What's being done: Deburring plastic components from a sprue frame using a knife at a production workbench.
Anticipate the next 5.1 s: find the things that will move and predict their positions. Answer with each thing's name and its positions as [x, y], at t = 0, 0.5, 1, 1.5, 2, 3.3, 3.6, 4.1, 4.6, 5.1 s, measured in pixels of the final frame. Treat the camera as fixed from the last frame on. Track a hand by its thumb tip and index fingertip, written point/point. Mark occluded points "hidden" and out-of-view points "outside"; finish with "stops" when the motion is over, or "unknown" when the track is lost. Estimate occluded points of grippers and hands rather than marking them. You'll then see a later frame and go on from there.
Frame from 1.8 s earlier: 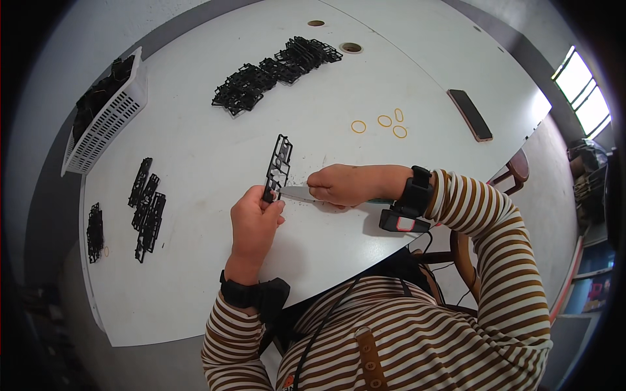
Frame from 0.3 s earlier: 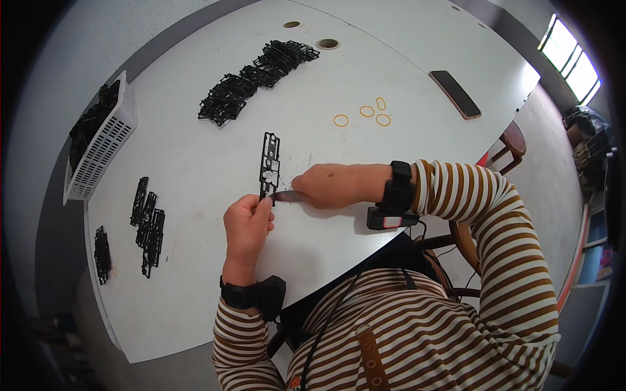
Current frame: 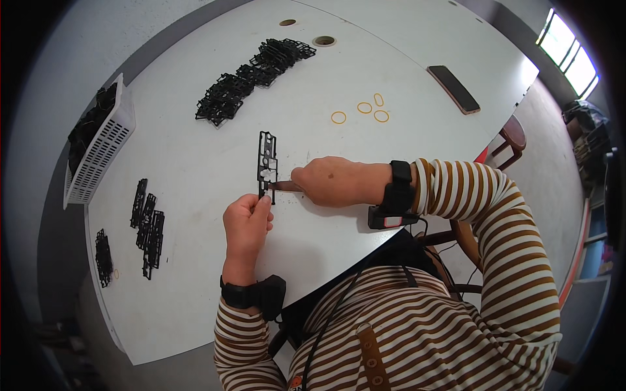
black plastic frame piece: [267, 166] [269, 166] [269, 165] [275, 166] [276, 167] [243, 151] [238, 151] [229, 155] [252, 167] [258, 167]
knife with teal handle: [307, 188] [309, 188] [310, 188] [314, 194] [316, 194] [308, 148] [283, 171] [302, 146] [301, 193] [301, 196]
left hand: [266, 197]/[269, 210] [268, 197]/[270, 209] [268, 198]/[270, 212] [271, 199]/[270, 215] [273, 200]/[270, 216] [251, 199]/[262, 199] [257, 202]/[264, 201] [241, 196]/[249, 198] [253, 192]/[257, 208] [254, 197]/[250, 214]
right hand: [308, 187]/[311, 186] [302, 192]/[312, 192] [308, 191]/[314, 191] [313, 196]/[325, 197] [319, 197]/[329, 199] [292, 146]/[299, 158] [264, 187]/[280, 183] [292, 155]/[288, 145] [314, 195]/[305, 188] [306, 199]/[312, 198]

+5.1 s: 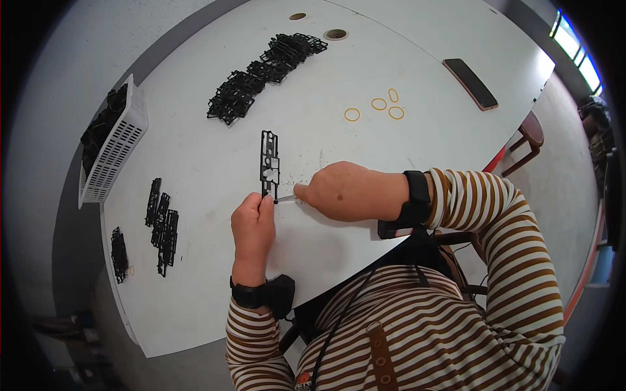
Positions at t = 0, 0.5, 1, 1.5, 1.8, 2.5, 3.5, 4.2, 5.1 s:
black plastic frame piece: [270, 166] [274, 167] [273, 167] [272, 167] [274, 168] [260, 147] [291, 128] [288, 153] [294, 163]
knife with teal handle: [313, 196] [320, 198] [318, 193] [320, 186] [323, 190] [333, 125] [328, 117] [322, 131] [325, 128]
right hand: [318, 199]/[324, 198] [324, 199]/[328, 198] [323, 198]/[327, 197] [321, 188]/[324, 184] [323, 190]/[332, 192] [314, 118]/[311, 134] [307, 114]/[310, 121] [304, 136]/[305, 142] [307, 133]/[305, 133]

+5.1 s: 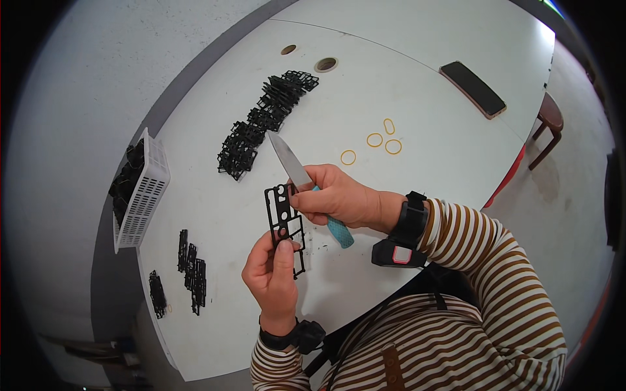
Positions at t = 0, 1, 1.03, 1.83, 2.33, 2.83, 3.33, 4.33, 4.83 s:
black plastic frame piece: [286, 229] [270, 245] [270, 245] [294, 254] [298, 265] [311, 257] [299, 269] [303, 261] [308, 261]
knife with teal handle: [309, 191] [297, 199] [298, 197] [309, 198] [306, 209] [307, 209] [310, 218] [307, 208] [306, 208]
left hand: [283, 243]/[283, 230] [259, 254]/[265, 247] [259, 255]/[264, 247] [280, 254]/[288, 246] [282, 253]/[292, 246] [283, 248]/[298, 238] [270, 246]/[290, 251] [281, 253]/[288, 243] [290, 257]/[289, 241]
right hand: [291, 201]/[292, 199] [293, 204]/[297, 197] [292, 206]/[296, 197] [295, 217]/[296, 213] [291, 228]/[297, 226] [287, 216]/[300, 226] [287, 223]/[300, 232] [295, 212]/[297, 219] [296, 211]/[298, 219]

